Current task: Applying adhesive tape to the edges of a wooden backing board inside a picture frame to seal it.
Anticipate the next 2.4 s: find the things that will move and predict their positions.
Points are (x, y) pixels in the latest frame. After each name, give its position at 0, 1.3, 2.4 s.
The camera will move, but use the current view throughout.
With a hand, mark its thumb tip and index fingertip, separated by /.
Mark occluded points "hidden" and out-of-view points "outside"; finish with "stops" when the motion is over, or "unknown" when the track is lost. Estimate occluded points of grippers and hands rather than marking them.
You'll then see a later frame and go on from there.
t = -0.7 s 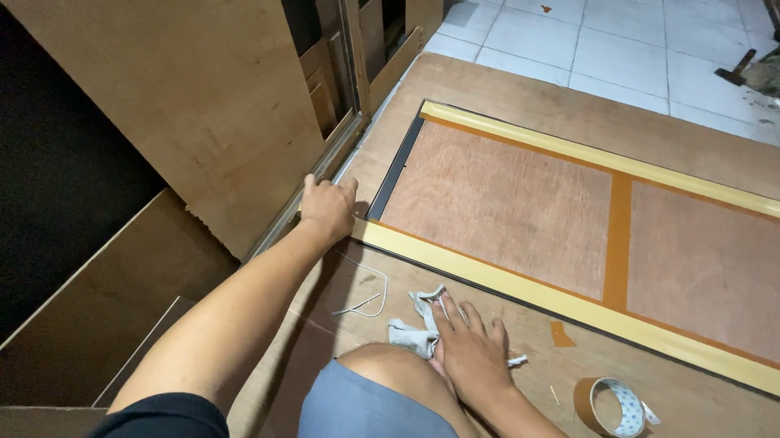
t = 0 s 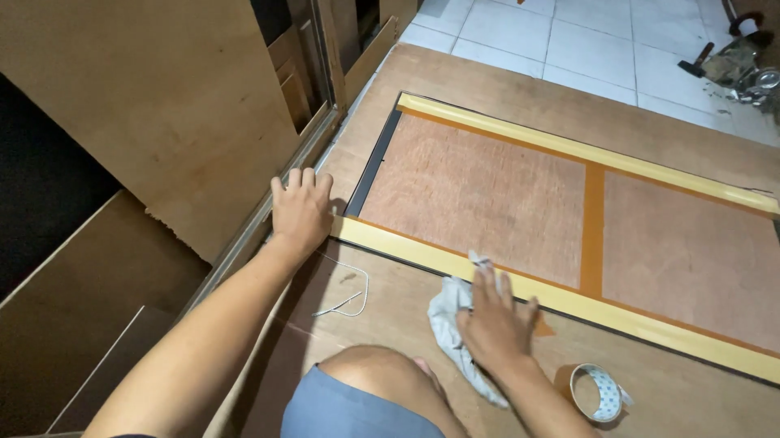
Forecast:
light grey cloth rag: (453, 321) (356, 261) (372, 303)
left hand: (325, 206)/(320, 185) (332, 219)/(289, 192) (332, 218)/(289, 190)
right hand: (466, 313)/(482, 271) (365, 278)/(353, 238) (348, 259)/(336, 234)

